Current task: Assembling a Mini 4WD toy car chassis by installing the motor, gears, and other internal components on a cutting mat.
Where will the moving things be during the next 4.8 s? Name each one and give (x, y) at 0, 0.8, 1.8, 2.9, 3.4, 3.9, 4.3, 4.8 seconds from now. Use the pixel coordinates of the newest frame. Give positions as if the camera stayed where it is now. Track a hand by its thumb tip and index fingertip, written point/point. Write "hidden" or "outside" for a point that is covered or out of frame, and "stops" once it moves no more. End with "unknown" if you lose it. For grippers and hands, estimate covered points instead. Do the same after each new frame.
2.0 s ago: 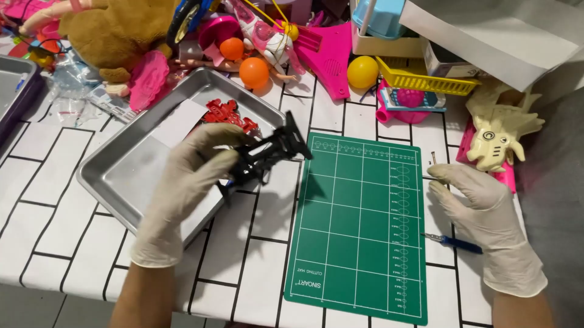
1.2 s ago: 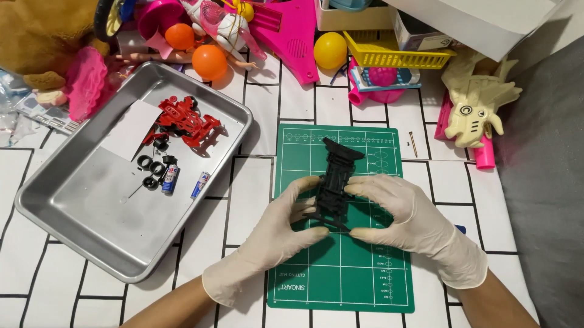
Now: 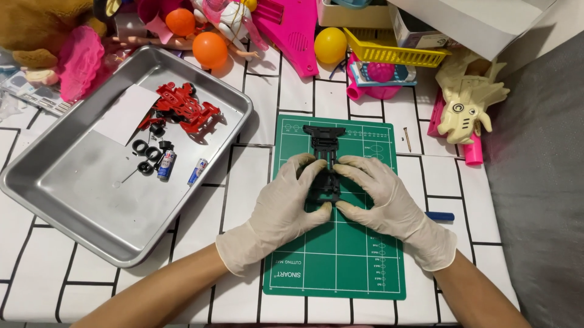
blue-handled screwdriver: (433, 216) (433, 216) (416, 165) (427, 187) stops
sticker sheet with white back: (126, 114) (126, 114) (126, 114) (126, 114) (126, 114) (126, 114) (126, 114) (123, 102)
left hand: (329, 207)/(324, 162) (324, 206)/(317, 163) (327, 207)/(317, 162) (314, 183)/(310, 149) (134, 138)/(140, 129) (149, 143)/(151, 133) (138, 135)/(140, 123) (140, 140)/(144, 128)
right hand: (335, 203)/(334, 168) (382, 190)/(381, 178) (401, 158)/(399, 152) (333, 208)/(331, 173) (334, 206)/(330, 172) stops

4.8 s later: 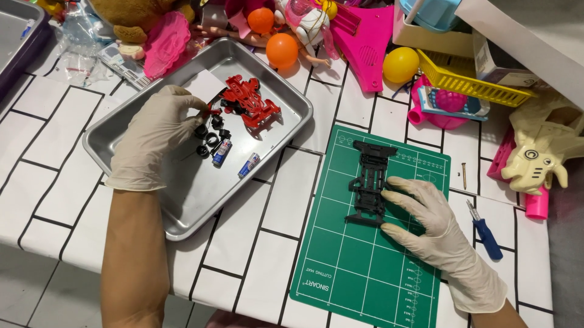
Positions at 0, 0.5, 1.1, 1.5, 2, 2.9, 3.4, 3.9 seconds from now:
sticker sheet with white back: (203, 87) (187, 80) (172, 95) (149, 98) stops
small red plastic piece: (209, 109) (209, 109) (209, 109) (211, 114) (209, 118) (206, 126) stops
left hand: (204, 123)/(209, 113) (180, 98)/(184, 83) (188, 110)/(189, 87) (207, 123)/(209, 111) (214, 133)/(218, 123) (209, 120)/(216, 117) (207, 111)/(210, 102) (209, 112)/(208, 98)

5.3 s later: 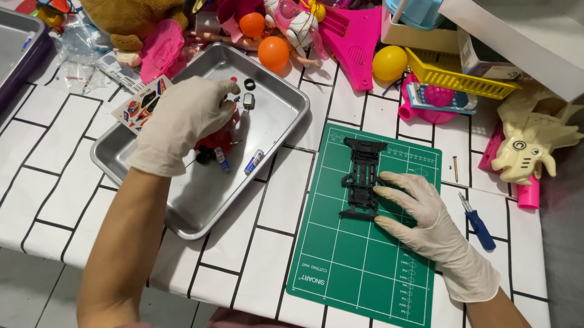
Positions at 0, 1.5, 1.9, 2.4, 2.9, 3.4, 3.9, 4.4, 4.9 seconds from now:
small silver motor with blue cap: (248, 100) (389, 197) (402, 207) (397, 203) (391, 206) (389, 209) (388, 211) (386, 213) (394, 214)
left hand: (230, 104)/(238, 97) (394, 209)/(399, 187) (378, 203)/(381, 190) (381, 208)/(381, 195) (377, 208)/(378, 194) (380, 207)/(380, 193) (374, 210)/(375, 203) (374, 209)/(374, 209) (374, 206)/(379, 200)
right hand: (373, 219)/(373, 190) (388, 212)/(399, 198) (394, 207)/(402, 195) (389, 206)/(397, 188) (386, 212)/(391, 194) (387, 215)/(392, 197) (387, 215)/(388, 199) (381, 220)/(382, 203) (386, 221)/(390, 201)

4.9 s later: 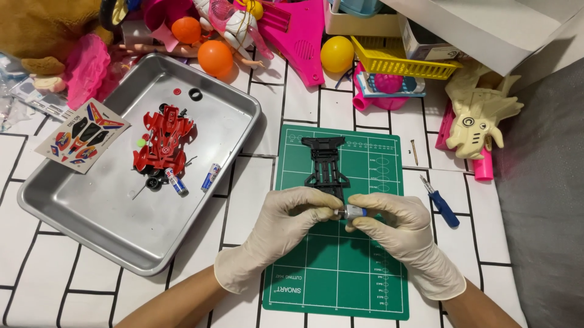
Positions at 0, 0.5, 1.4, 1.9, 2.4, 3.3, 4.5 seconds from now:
small silver motor with blue cap: (356, 212) (352, 218) (348, 223) (347, 225) (346, 229) (345, 229) (345, 223)
tiny white pinion gear: (336, 212) (334, 221) (331, 225) (330, 226) (330, 228) (329, 230) (332, 223)
left hand: (334, 209)/(338, 202) (336, 217)/(338, 207) (332, 222)/(332, 219) (332, 223)/(331, 220) (333, 227)/(331, 224) (331, 228)/(330, 226) (336, 222)/(330, 221)
right hand: (349, 221)/(351, 200) (347, 225)/(345, 206) (347, 235)/(344, 212) (344, 238)/(345, 213) (343, 238)/(348, 219) (343, 241)/(342, 218) (343, 232)/(347, 212)

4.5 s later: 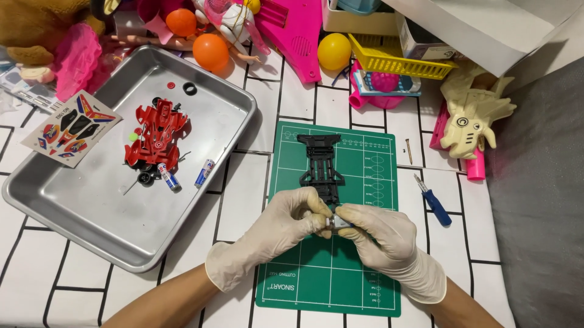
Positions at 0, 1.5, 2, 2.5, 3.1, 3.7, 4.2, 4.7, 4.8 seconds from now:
small silver motor with blue cap: (340, 221) (344, 214) (339, 211) (335, 212) (342, 217) (346, 227) (346, 231) stops
tiny white pinion gear: (328, 221) hidden hidden hidden (352, 228) (357, 235) (358, 240) stops
left hand: (332, 220)/(326, 219) (326, 215)/(350, 187) (339, 235)/(335, 187) (341, 234)/(331, 199) (332, 213)/(339, 198) (329, 218)/(343, 210) (331, 222)/(344, 220) stops
right hand: (338, 231)/(343, 210) (345, 216)/(345, 197) (342, 228)/(344, 196) (344, 220)/(341, 200) (349, 218)/(337, 199) (352, 227)/(337, 212) (348, 233)/(337, 218) stops

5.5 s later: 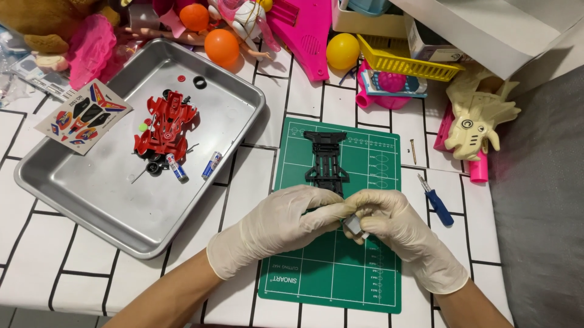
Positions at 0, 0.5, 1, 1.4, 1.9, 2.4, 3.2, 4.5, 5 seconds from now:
left hand: (337, 213)/(351, 204) (322, 189)/(336, 179) (183, 156)/(183, 155) (188, 151)/(187, 150) (308, 161)/(313, 163) (320, 151)/(324, 150) (317, 158)/(313, 134) (318, 163)/(321, 150) (318, 163)/(321, 149)
right hand: (357, 227)/(343, 212) (348, 233)/(340, 207) (344, 240)/(339, 226) (346, 243)/(342, 226) (357, 180)/(352, 174) (332, 151)/(333, 146) (330, 143)/(325, 148) (334, 148)/(329, 151) (340, 147)/(330, 148)

